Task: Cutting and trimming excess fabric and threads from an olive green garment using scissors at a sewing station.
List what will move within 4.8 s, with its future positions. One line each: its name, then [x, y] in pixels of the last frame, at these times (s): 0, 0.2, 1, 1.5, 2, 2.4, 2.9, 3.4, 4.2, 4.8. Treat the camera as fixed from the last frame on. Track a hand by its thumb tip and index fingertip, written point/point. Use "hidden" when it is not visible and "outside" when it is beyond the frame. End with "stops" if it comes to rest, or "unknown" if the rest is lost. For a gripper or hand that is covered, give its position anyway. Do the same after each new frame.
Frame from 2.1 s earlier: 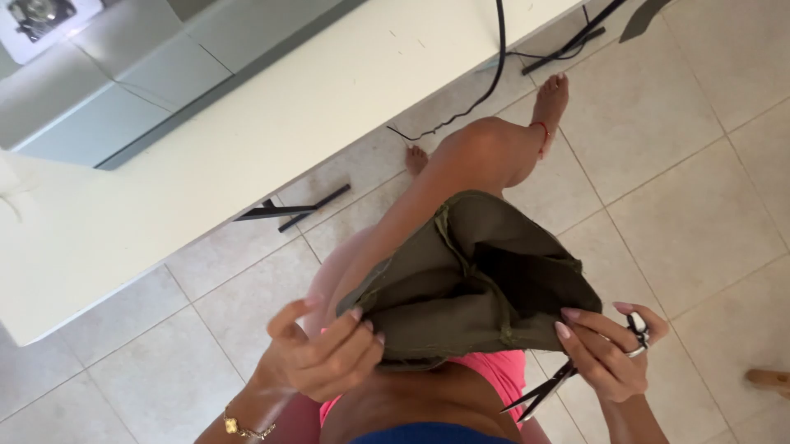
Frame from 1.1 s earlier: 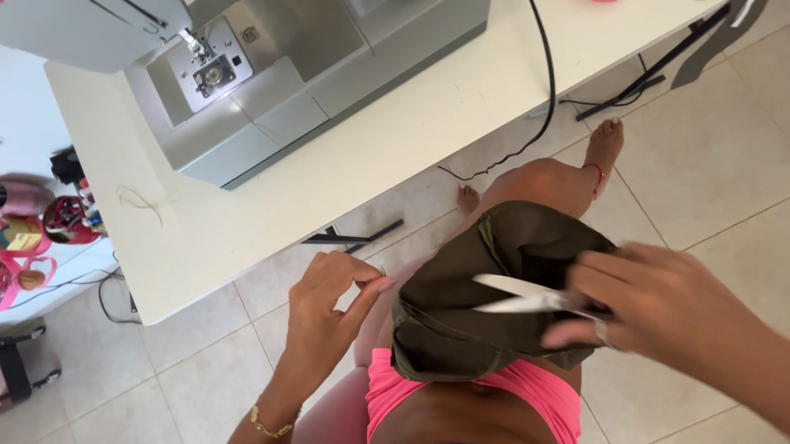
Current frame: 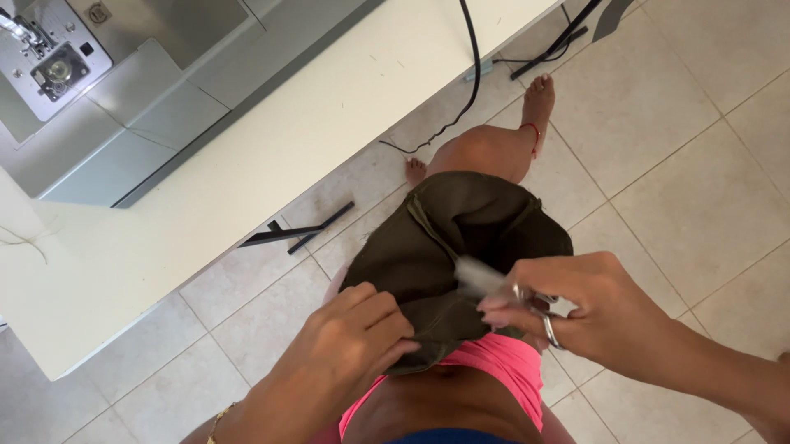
olive green garment: [454, 265] [462, 270] [444, 286] stops
silver scissors: [512, 294] [495, 354] [517, 402] [427, 263] [395, 266] [395, 267] [473, 191] [539, 217] [496, 273] [481, 291]
long green thread piece: hidden hidden hidden hidden hidden hidden outside outside [26, 223] [26, 223]
left hand: [424, 339]/[403, 346] [419, 361]/[413, 366] [389, 442]/outside [301, 316]/[306, 318] [312, 336]/[315, 342] [301, 356]/[309, 360] outside outside [393, 311]/[392, 298] [403, 275]/[394, 275]
right hand: [488, 324]/[513, 326] [511, 334]/[477, 341] [492, 433]/[476, 414] [437, 300]/[471, 253] [411, 292]/[443, 253] [415, 292]/[444, 251] [480, 233]/[500, 182] [523, 238]/[521, 214] [503, 324]/[535, 286] [466, 330]/[518, 330]

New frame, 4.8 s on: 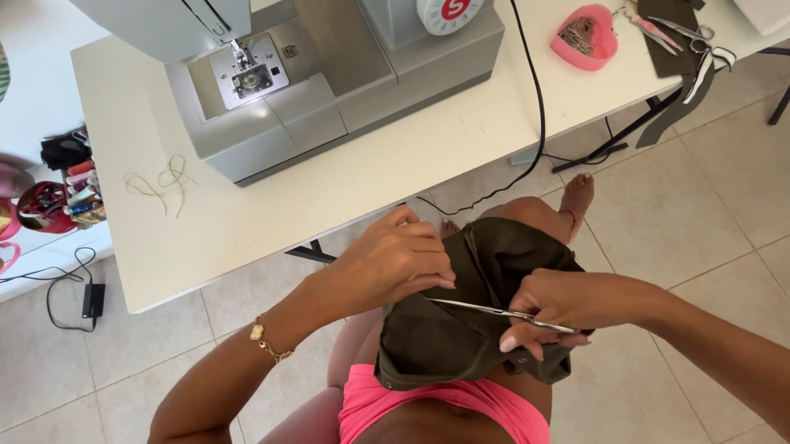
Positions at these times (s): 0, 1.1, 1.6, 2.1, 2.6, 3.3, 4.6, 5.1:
olive green garment: [479, 302] [479, 302] [479, 302] [631, 381] [488, 332] [492, 340] [504, 315] [479, 322]
silver scissors: [516, 316] [541, 226] [459, 334] outside [637, 278] [638, 346] [534, 389] [444, 397]
left hand: [454, 283]/[446, 282] [179, 203]/[166, 204] [393, 268]/[443, 273] [530, 362]/[474, 323] [450, 347]/[491, 304] [481, 333]/[455, 289] [267, 264]/[274, 228] [400, 325]/[383, 314]
right hand: [497, 347]/[544, 356] [523, 255]/[534, 264] [486, 341]/[461, 332] outside [610, 286]/[596, 267] [590, 344]/[592, 344] [524, 371]/[513, 366] [421, 414]/[404, 398]

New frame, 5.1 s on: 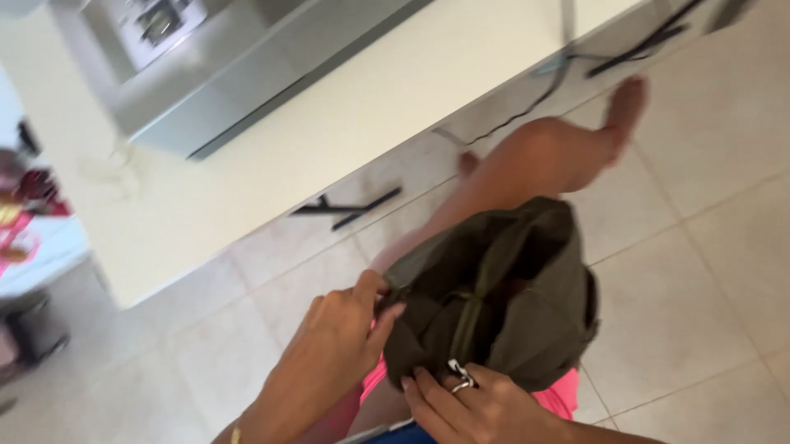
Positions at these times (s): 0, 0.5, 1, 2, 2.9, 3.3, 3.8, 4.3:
olive green garment: [494, 296] [468, 286] [472, 274] [461, 280] stops
silver scissors: [454, 385] [434, 414] [445, 366] [472, 355] [469, 390] [467, 385] [543, 353] [467, 384]
left hand: [402, 305]/[382, 294] [355, 260]/[354, 279] [409, 335]/[418, 323] [413, 357]/[411, 353] [399, 349]/[394, 348] [400, 366]/[399, 364] [60, 222]/[40, 223] [399, 364]/[393, 362]
right hand: [428, 407]/[411, 387] [439, 415]/[417, 380] [454, 347]/[440, 339] [434, 359]/[434, 353] [490, 400]/outside [475, 401]/outside [549, 392]/[539, 424] [466, 366]/[437, 359]

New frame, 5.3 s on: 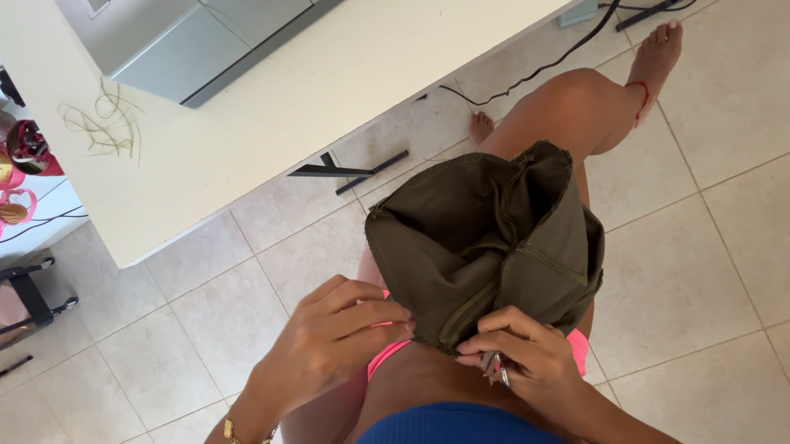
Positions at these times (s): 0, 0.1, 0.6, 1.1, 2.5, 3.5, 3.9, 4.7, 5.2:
silver scissors: [492, 365] [490, 365] [490, 367] [487, 363] [579, 362] [509, 372] [573, 304] [568, 303] [543, 295]
left hand: [400, 326]/[408, 326] [411, 329]/[418, 333] [399, 304]/[415, 322] [410, 311]/[402, 318] [70, 179]/[78, 168] [488, 325]/[481, 302] [487, 321]/[473, 325] [489, 322]/[470, 329] [494, 330]/[472, 336]
right hand: [467, 350]/[462, 349] [480, 347]/[461, 350] [463, 352]/[460, 351] [464, 364]/[458, 350] [519, 376]/[527, 380] [485, 356]/[499, 336] [598, 277]/[623, 290] [591, 267]/[614, 283] [550, 282]/[583, 280]

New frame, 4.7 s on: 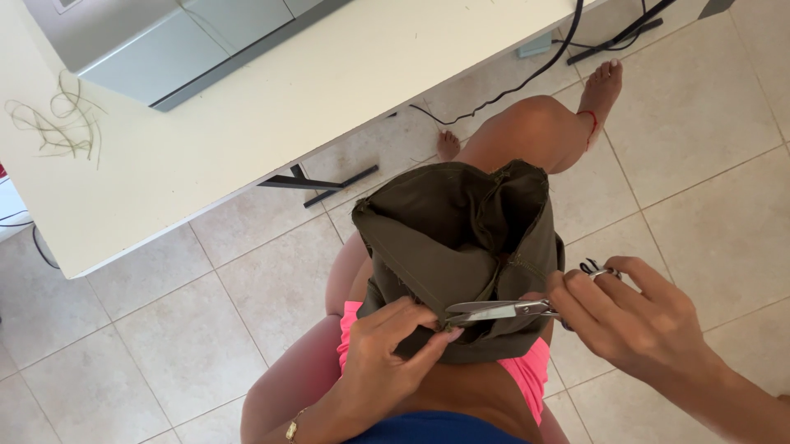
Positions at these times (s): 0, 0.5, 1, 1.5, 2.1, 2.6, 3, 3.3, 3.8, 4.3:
olive green garment: [460, 259] [463, 261] [464, 261] [477, 262] [490, 263] [487, 262] [484, 263] [484, 263] [479, 268] [476, 266]
silver scissors: [528, 308] [506, 301] [516, 339] [518, 369] [516, 374] [520, 374] [511, 370] [518, 364] [660, 314] [544, 148]
left hand: [456, 328]/[438, 335] [461, 336]/[440, 342] [453, 333]/[436, 337] [451, 326]/[454, 342] [468, 335]/[471, 344] [462, 333]/[466, 340] [459, 336]/[463, 338] [460, 334]/[463, 338] [396, 283]/[393, 296] [434, 196]/[441, 160]
right hand: [548, 274]/[569, 289] [512, 289]/[542, 286] [500, 357]/[545, 355] [515, 384]/[536, 361] [538, 398]/[535, 364] [515, 410]/[527, 371] [512, 399]/[521, 371] [544, 390]/[533, 366] [609, 322]/[617, 296] [515, 182]/[552, 146]

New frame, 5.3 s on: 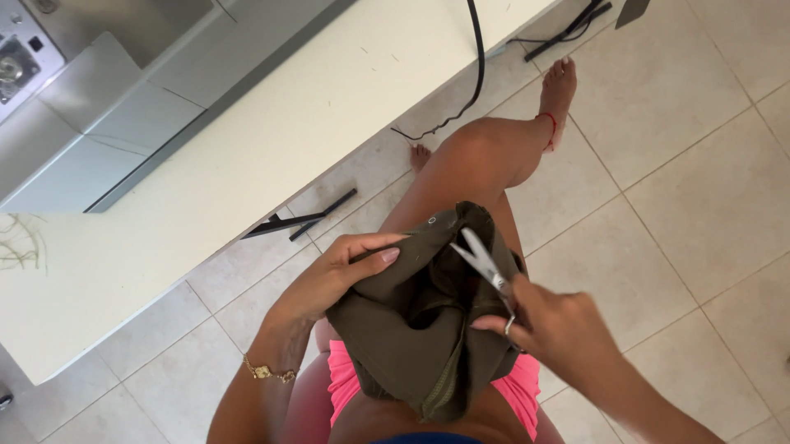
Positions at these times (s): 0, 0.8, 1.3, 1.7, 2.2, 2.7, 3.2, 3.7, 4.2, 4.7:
olive green garment: [430, 314] [436, 324] [434, 325] [440, 326] [443, 329] [439, 325] [430, 318] [430, 314] [429, 316] [437, 317]
silver scissors: [497, 280] [467, 277] [486, 280] [476, 307] [471, 304] [497, 291] [491, 289] [466, 262] [462, 260] [558, 239]
left hand: [397, 255]/[424, 242] [413, 274]/[436, 249] [405, 270]/[431, 248] [411, 277]/[434, 261] [418, 284]/[433, 275] [407, 278]/[420, 254] [422, 245]/[423, 237] [418, 224]/[409, 225] [425, 226]/[415, 227] unknown
right hand: [481, 327]/[516, 298] [450, 315]/[490, 306] [460, 321]/[497, 312] [457, 343]/[501, 332] [454, 336]/[499, 328] [473, 327]/[513, 314] [478, 322]/[525, 317] [462, 301]/[500, 293] [459, 296]/[493, 287] [533, 247]/[522, 243]

